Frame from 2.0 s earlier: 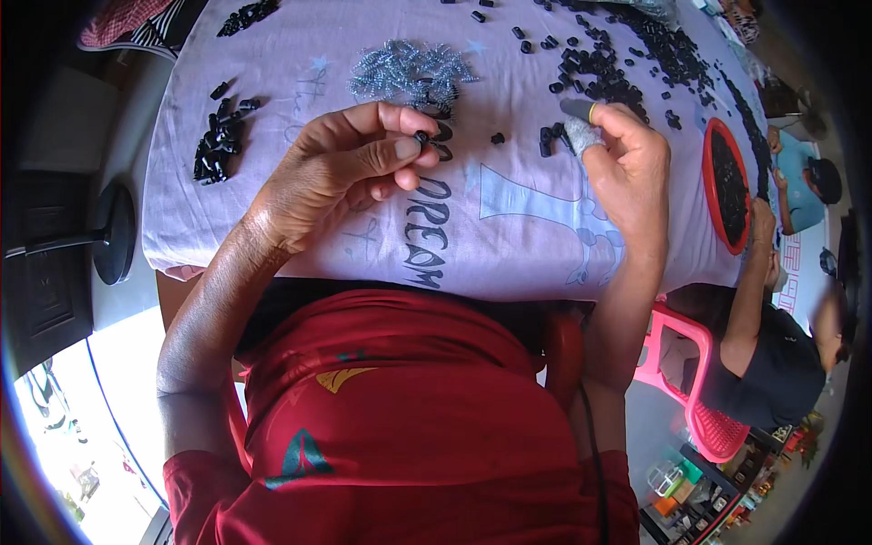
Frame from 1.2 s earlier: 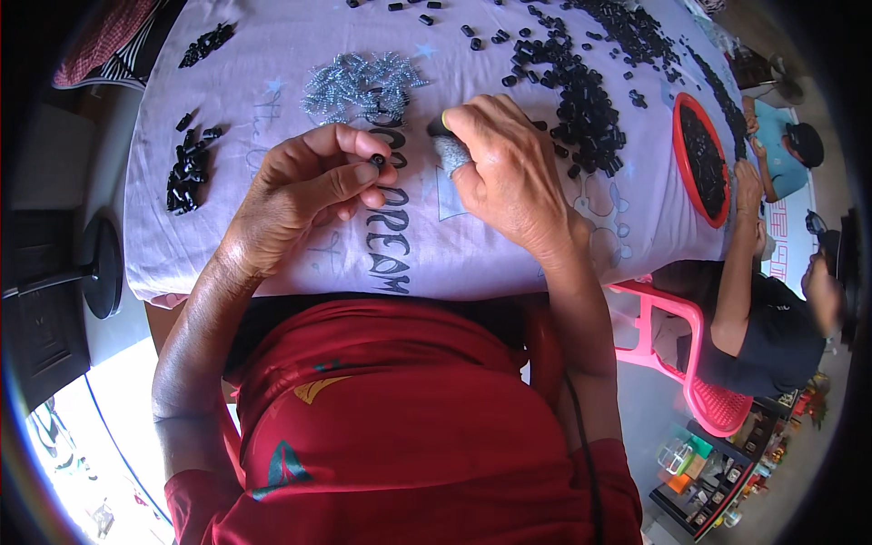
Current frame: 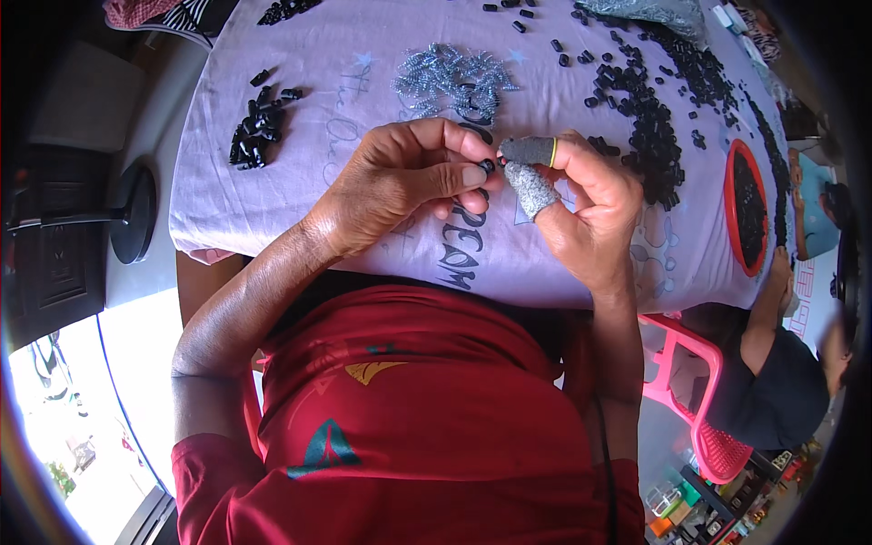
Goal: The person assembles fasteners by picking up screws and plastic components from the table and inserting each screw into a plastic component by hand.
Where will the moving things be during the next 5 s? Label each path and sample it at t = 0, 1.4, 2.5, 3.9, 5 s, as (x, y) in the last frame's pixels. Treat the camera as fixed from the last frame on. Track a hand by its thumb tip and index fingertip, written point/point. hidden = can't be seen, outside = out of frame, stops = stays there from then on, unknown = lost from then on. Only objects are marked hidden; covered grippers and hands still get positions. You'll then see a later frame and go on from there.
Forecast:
black plastic sleeve: (486, 166) (488, 185) (484, 176) hidden hidden
left hand: (475, 171)/(488, 157) (480, 187)/(485, 183) (479, 181)/(478, 175) (477, 154)/(483, 162) (475, 156)/(483, 162)
right hand: (525, 178)/(525, 164) (528, 196)/(521, 182) (516, 189)/(520, 171) (493, 194)/(496, 153) (508, 176)/(497, 145)

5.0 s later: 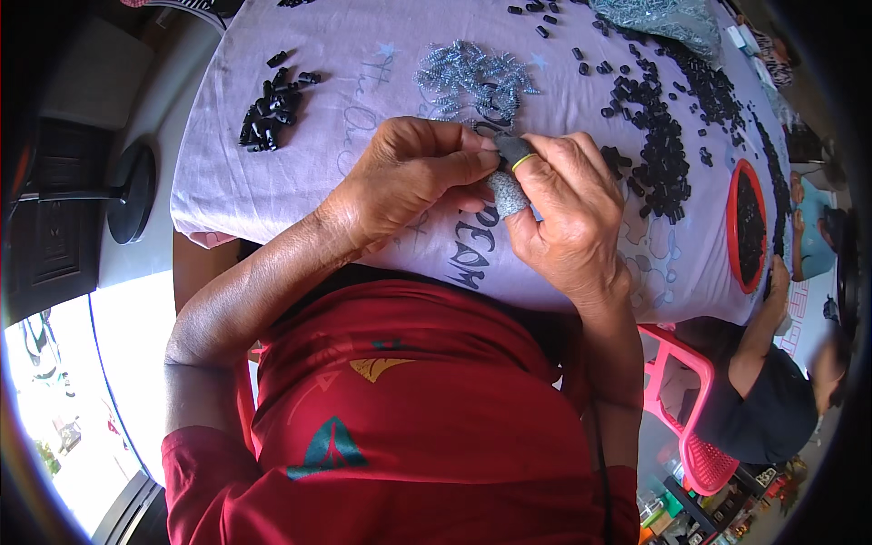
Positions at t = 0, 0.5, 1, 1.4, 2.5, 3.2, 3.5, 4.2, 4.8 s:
black plastic sleeve: hidden (508, 156) (511, 153) (518, 167) (310, 73) hidden hidden hidden hidden
left hand: (494, 155)/(500, 162) (489, 140)/(505, 158) (507, 162)/(509, 161) (488, 133)/(500, 155) (307, 77)/(304, 66) (462, 156)/(488, 129) (447, 128)/(459, 100) (473, 158)/(465, 80) (476, 161)/(464, 80)
right hand: (524, 178)/(517, 146) (529, 174)/(521, 140) (518, 181)/(523, 140) (524, 179)/(524, 142) (567, 141)/(562, 113) (620, 165)/(619, 143) (625, 169)/(626, 149) (631, 152)/(636, 134) (624, 157)/(630, 141)

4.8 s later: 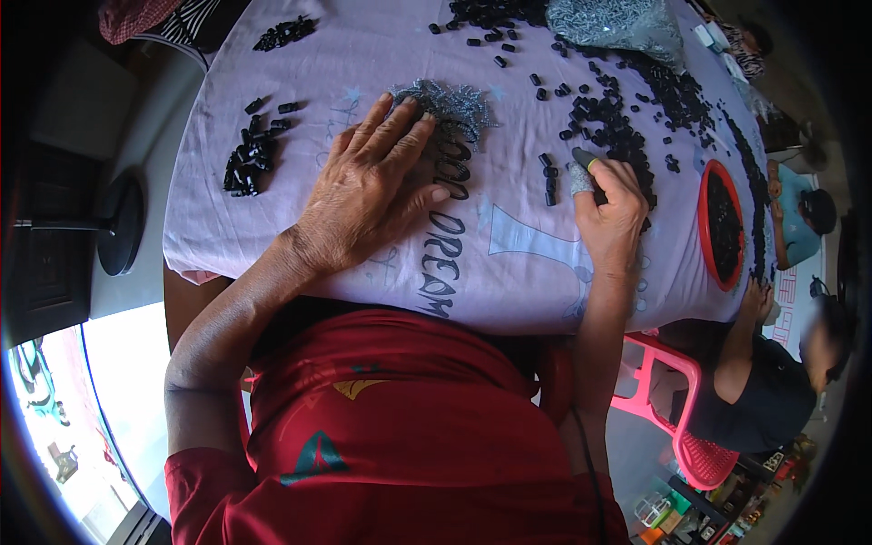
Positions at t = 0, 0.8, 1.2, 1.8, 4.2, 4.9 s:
left hand: (440, 194)/(425, 118) (424, 182)/(426, 123) (431, 196)/(444, 154) (418, 181)/(436, 142) (440, 187)/(442, 172) (439, 189)/(433, 177)
right hand: (586, 175)/(591, 159) (580, 207)/(578, 181) (577, 199)/(576, 174) (561, 178)/(557, 160) (470, 195)/(476, 180) (471, 193)/(476, 177)

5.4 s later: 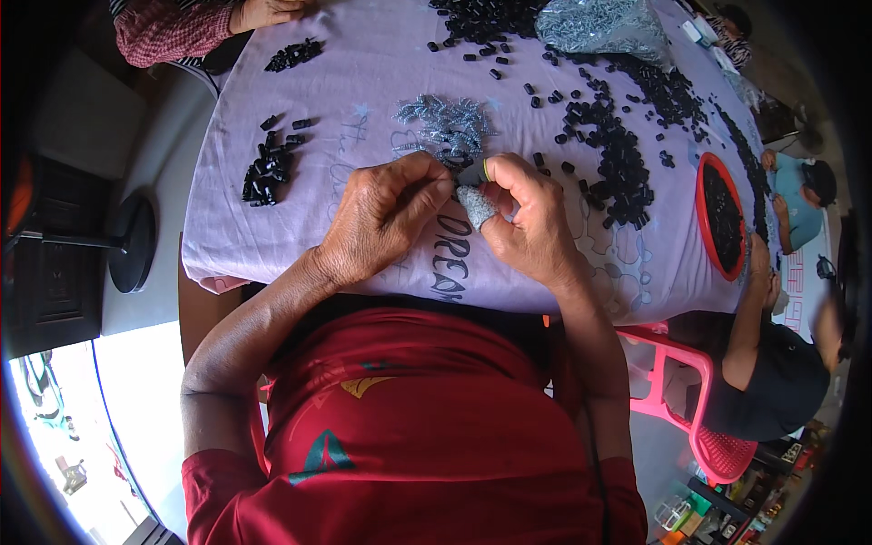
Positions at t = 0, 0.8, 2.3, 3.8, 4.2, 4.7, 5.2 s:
black plastic sleeve: (454, 177) hidden (463, 195) (449, 182) (443, 172) (465, 179) (473, 203)
small black plastic cap: hidden hidden hidden hidden hidden (560, 184) (486, 205)
left hand: (444, 192)/(437, 184) (418, 178)/(420, 168) (451, 198)/(460, 187) (441, 187)/(450, 174) (435, 181)/(445, 167) (456, 188)/(465, 172) (466, 215)/(474, 199)
right hand: (474, 197)/(479, 183) (574, 153)/(573, 138) (499, 203)/(494, 183) (579, 171)/(583, 167) (573, 192)/(583, 188) (575, 200)/(576, 187) (509, 222)/(516, 208)

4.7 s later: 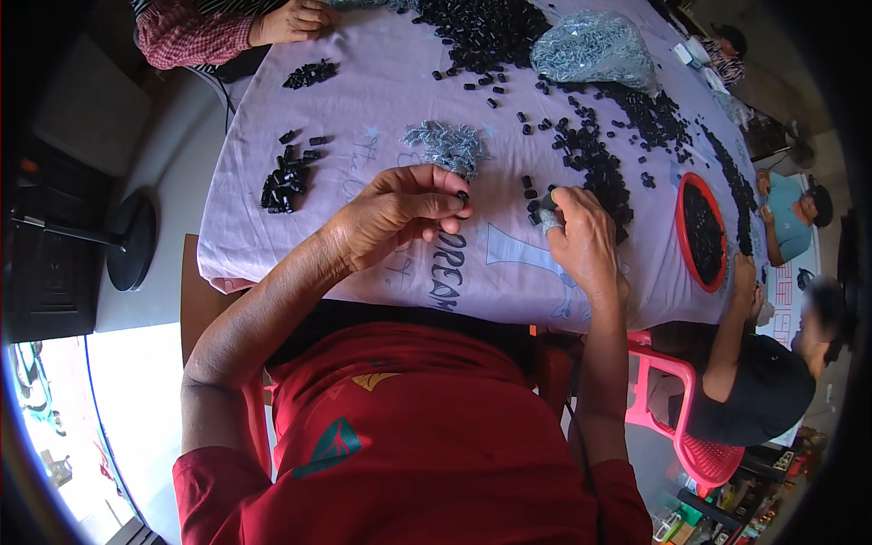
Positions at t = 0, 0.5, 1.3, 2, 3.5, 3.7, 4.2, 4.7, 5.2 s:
black plastic sleeve: (462, 198) (469, 218) (449, 222) (455, 229) (442, 231) (443, 227) (445, 226) stops
small black plastic cap: (546, 203) (480, 220) (462, 210) (464, 223) hidden hidden hidden hidden hidden
left hand: (454, 205)/(462, 192) (463, 228)/(470, 215) (445, 226)/(452, 216) (448, 235)/(455, 225) (441, 236)/(443, 230) (439, 232)/(440, 226) (434, 226)/(440, 226) (443, 228)/(449, 232) (441, 222)/(451, 227)
right hand: (559, 217)/(560, 206) (499, 235)/(505, 224) (479, 224)/(477, 214) (481, 235)/(469, 218) (466, 238)/(468, 221) (465, 238)/(465, 218) (454, 243)/(456, 225) (451, 248)/(452, 223) (470, 240)/(459, 209)

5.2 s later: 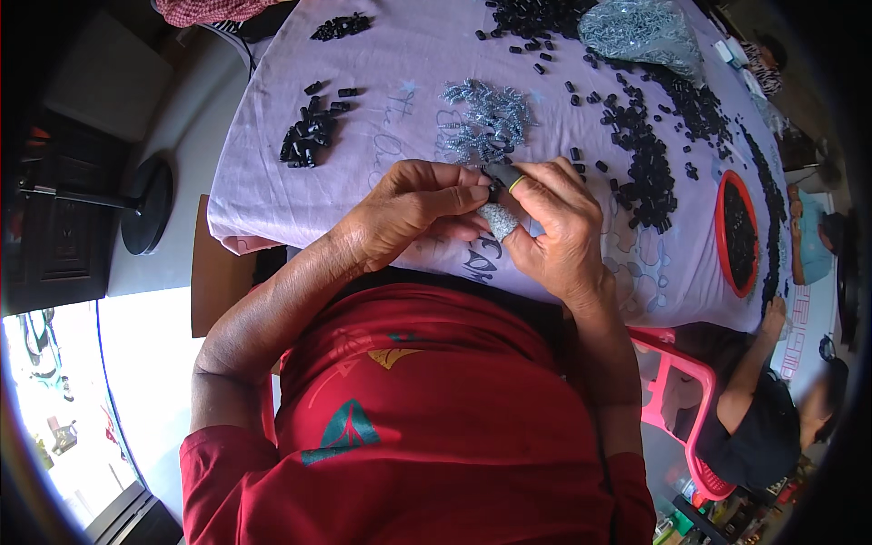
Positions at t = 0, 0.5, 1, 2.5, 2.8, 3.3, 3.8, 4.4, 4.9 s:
black plastic sleeve: (493, 191) (494, 198) (495, 205) (498, 215) hidden hidden hidden hidden (501, 165)
left hand: (483, 187)/(493, 194) (490, 203)/(493, 212) (488, 210)/(493, 211) (488, 216)/(489, 213) (488, 214)/(488, 215) (482, 195)/(484, 192) (488, 183)/(491, 188) (496, 199)/(493, 204) (484, 170)/(499, 182)
right hand: (512, 211)/(504, 174) (516, 219)/(509, 196) (516, 223)/(505, 192) (518, 231)/(527, 223) (514, 227)/(513, 216) (506, 215)/(507, 198) (502, 221)/(505, 191) (508, 216)/(509, 190) (507, 202)/(515, 167)

